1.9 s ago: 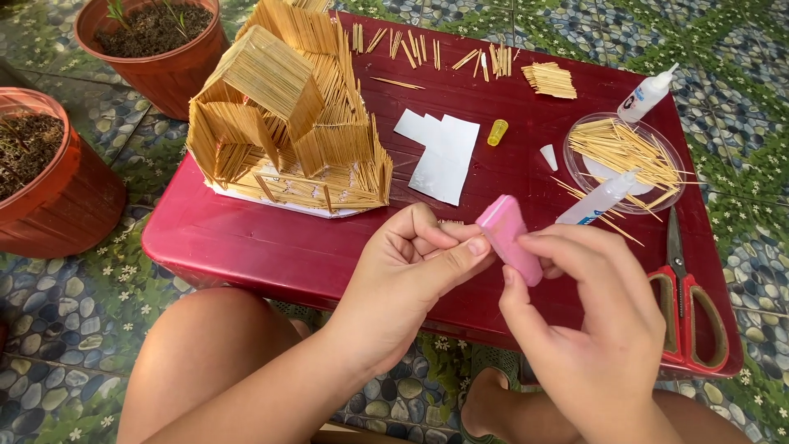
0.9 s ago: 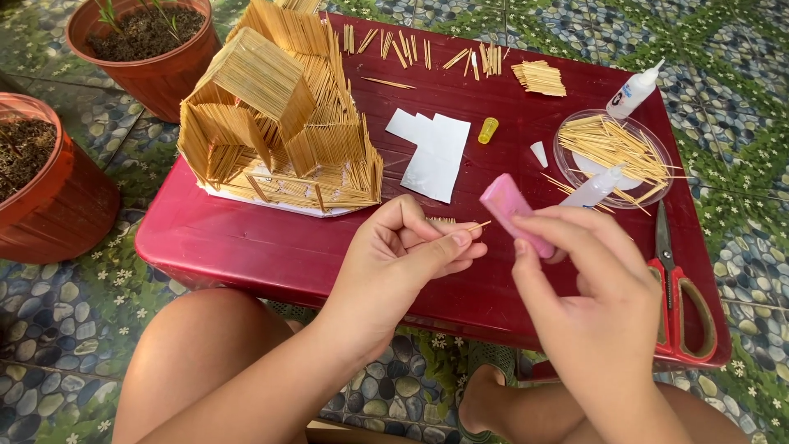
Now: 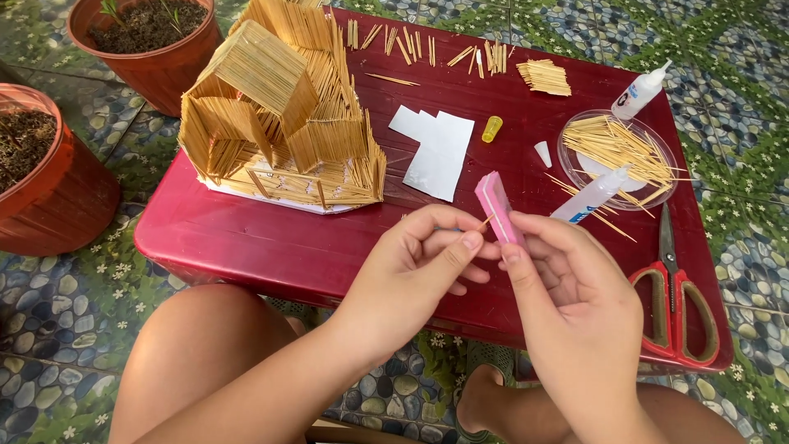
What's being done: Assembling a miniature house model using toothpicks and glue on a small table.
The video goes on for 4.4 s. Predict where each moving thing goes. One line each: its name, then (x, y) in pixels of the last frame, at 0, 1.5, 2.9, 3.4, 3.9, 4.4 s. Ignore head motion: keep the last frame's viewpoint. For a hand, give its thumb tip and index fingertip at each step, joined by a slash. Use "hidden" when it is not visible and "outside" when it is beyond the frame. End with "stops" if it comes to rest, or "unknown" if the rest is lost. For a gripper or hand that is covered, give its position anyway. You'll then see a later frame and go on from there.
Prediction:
pink sanding block: (498, 210) (480, 213) (491, 207) (532, 191) (514, 216) (518, 240)
wooden toothpick: (482, 224) hidden (473, 229) (467, 215) (447, 198) (420, 186)
left hand: (480, 242)/(485, 239) (474, 238)/(494, 256) (475, 241)/(486, 246) (463, 228)/(477, 236) (436, 213)/(461, 211) (416, 200)/(431, 208)
right hand: (510, 251)/(508, 217) (516, 245)/(513, 216) (525, 244)/(515, 216) (543, 227)/(539, 200) (525, 243)/(523, 226) (490, 252)/(511, 195)

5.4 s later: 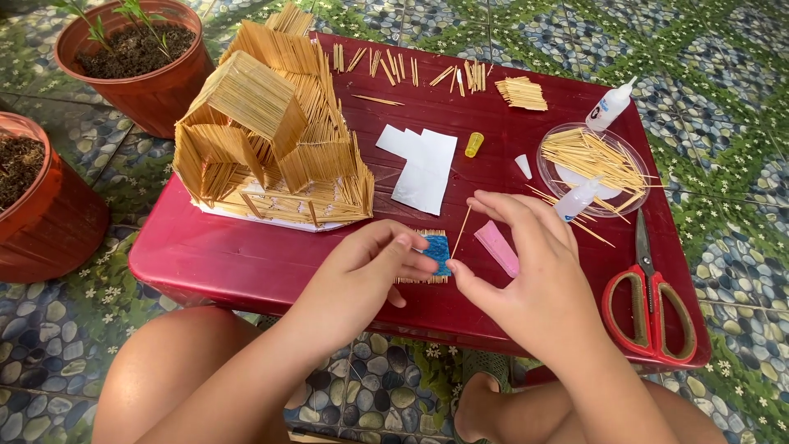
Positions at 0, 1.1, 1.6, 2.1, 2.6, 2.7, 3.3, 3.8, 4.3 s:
wooden toothpick: (461, 232) (394, 256) stops
left hand: (407, 234)/(428, 250) (365, 268)/(389, 244) (366, 270)/(388, 247) (367, 270)/(392, 250) (367, 271)/(392, 253) (367, 271)/(391, 253) (363, 270)/(389, 252) (362, 267)/(387, 253) (371, 256)/(383, 247)
right hand: (454, 269)/(472, 199) (404, 281)/(394, 232) (402, 284)/(394, 236) (402, 287)/(400, 261) (401, 286)/(396, 258) (401, 286)/(396, 258) (402, 287)/(396, 257) (401, 286)/(400, 260) (457, 260)/(459, 255)

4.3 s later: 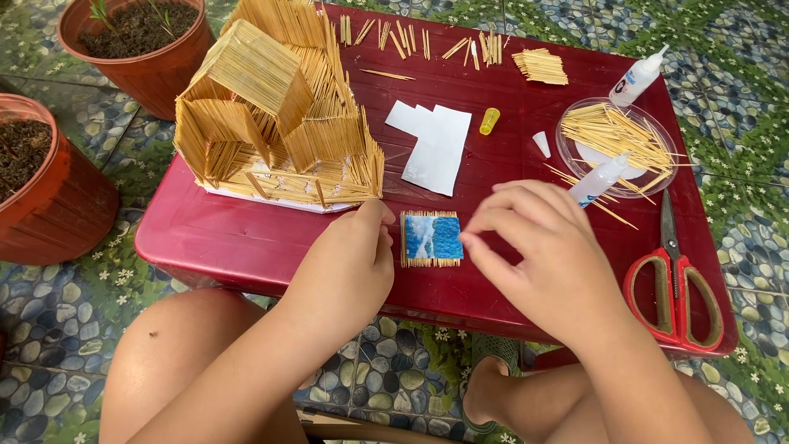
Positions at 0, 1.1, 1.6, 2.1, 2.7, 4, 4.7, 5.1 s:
left hand: (378, 238)/(390, 229) (380, 245)/(394, 232) (387, 250)/(398, 238) (390, 251)/(402, 229) (390, 249)/(402, 225) (390, 257)/(409, 238) (390, 256)/(412, 242) (388, 259)/(412, 244)
right hand: (469, 243)/(471, 237) (623, 228)/(622, 255) (622, 230)/(615, 250) (604, 211)/(596, 211) (609, 207)/(598, 200) (606, 203)/(602, 208) (634, 211)/(620, 227) (642, 216)/(633, 224)

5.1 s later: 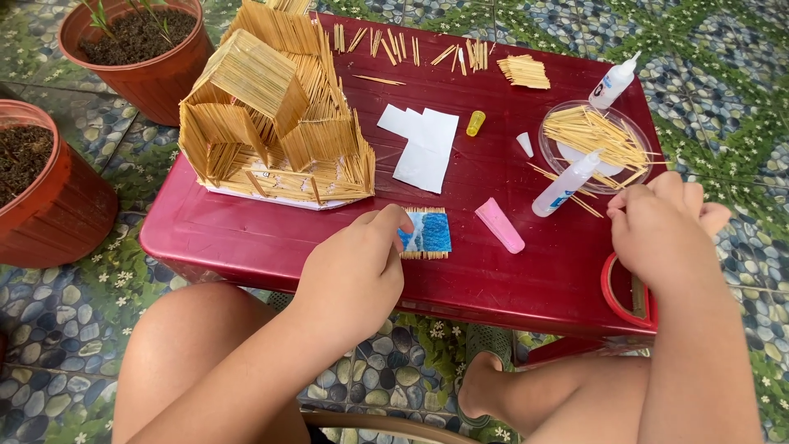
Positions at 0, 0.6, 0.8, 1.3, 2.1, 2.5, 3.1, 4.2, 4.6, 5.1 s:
pink sanding block: (499, 226) (499, 226) (499, 226) (499, 226) (499, 226) (499, 226) (499, 226) (432, 213) (459, 178) (476, 175)
wooden toothpick: hidden (612, 197) (618, 195) (420, 229) (397, 206) (407, 209) (408, 205) (407, 234) (433, 211) (429, 203)
translucent glue bottle with blue label: (566, 184) (566, 184) (566, 184) (566, 184) (568, 180) (546, 170) (511, 170) (519, 162) stops
left hand: (382, 248)/(405, 234) (386, 252)/(411, 237) (385, 250)/(410, 235) (448, 233)/(462, 218) (396, 224)/(429, 221) (399, 225)/(436, 223) (405, 221)/(432, 203) (418, 222)/(443, 210) (419, 227)/(451, 211) (427, 218)/(445, 230)
right hand: (622, 208)/(615, 216) (613, 212)/(611, 224) (631, 207)/(623, 218) (443, 256)/(453, 245) (530, 184)/(612, 162) (522, 184)/(554, 167) (499, 201)/(510, 175) (460, 226)/(454, 200) (471, 212)/(472, 184) (487, 207)/(484, 180)

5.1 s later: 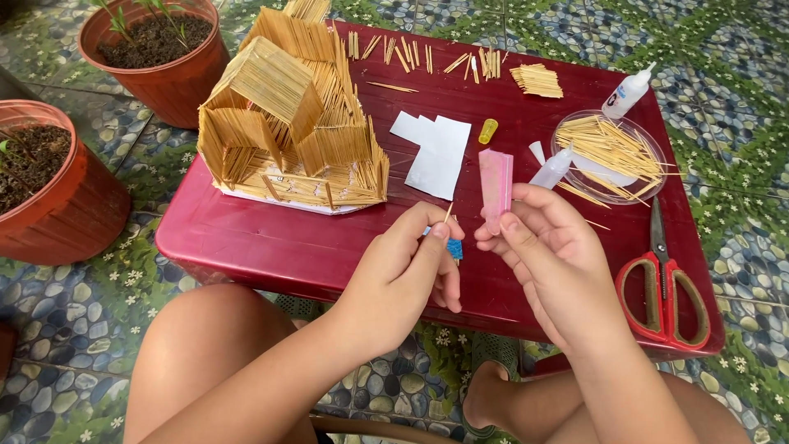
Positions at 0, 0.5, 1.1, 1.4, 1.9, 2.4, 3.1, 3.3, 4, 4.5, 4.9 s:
pink sanding block: (496, 189) (453, 223) (469, 217) (463, 225) (491, 201) (508, 190) (485, 205) (461, 233) (496, 199) (529, 187) (492, 202)
wooden toothpick: (448, 216) (438, 237) (437, 233) (445, 242) (456, 236) (468, 225) (456, 230) (467, 218) (469, 234) stops
left hand: (446, 231)/(463, 244) (432, 246)/(459, 248) (430, 247)/(467, 242) (439, 251)/(461, 255) (454, 260)/(461, 260) (465, 244)/(477, 268) (456, 237)/(471, 244) (458, 243)/(479, 250) (462, 246)/(478, 262) (466, 253)/(482, 264) (469, 258)/(478, 266)
right hand: (504, 221)/(501, 194) (476, 257)/(471, 224) (490, 243)/(487, 223) (493, 245)/(495, 221) (502, 242)/(513, 219) (520, 237)/(525, 209) (497, 252)/(504, 217) (487, 266)/(492, 230) (510, 234)/(515, 212) (520, 230)/(521, 201) (503, 245)/(495, 211)

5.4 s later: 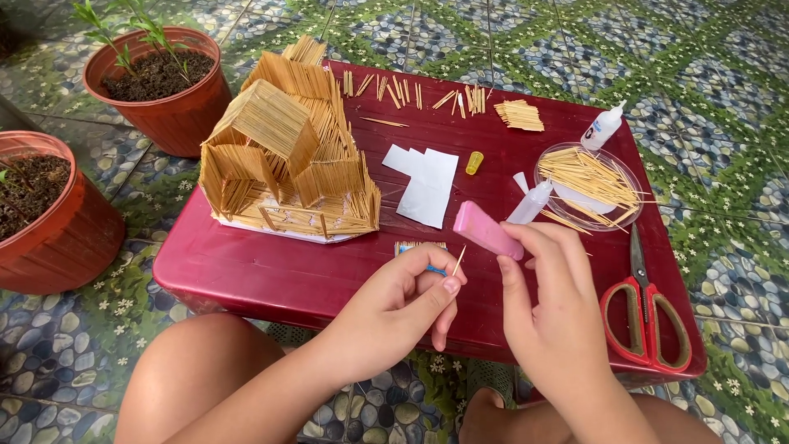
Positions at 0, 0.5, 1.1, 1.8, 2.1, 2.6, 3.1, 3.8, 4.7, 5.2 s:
pink sanding block: (487, 231) (469, 247) (530, 217) (459, 252) (448, 250) (489, 226) (480, 233) (483, 230) (465, 239) (452, 247)
wooden toothpick: (457, 264) (458, 274) (459, 283) (446, 290) (448, 274) (448, 259) (444, 262) (425, 283) (437, 275) (436, 282)
left hand: (455, 285)/(462, 288) (457, 286)/(468, 287) (461, 287)/(476, 288) (456, 282)/(464, 275) (454, 281)/(460, 280) (444, 275)/(450, 278) (438, 272)/(443, 273) (413, 265)/(448, 270) (437, 275)/(433, 260) (435, 274)/(430, 245)
right hand: (503, 264)/(500, 231) (501, 271)/(498, 231) (547, 251)/(551, 216) (487, 272)/(480, 236) (477, 276)/(471, 238) (500, 264)/(498, 237) (492, 269)/(490, 244) (498, 264)/(497, 239) (486, 264)/(483, 238) (480, 268)/(474, 243)

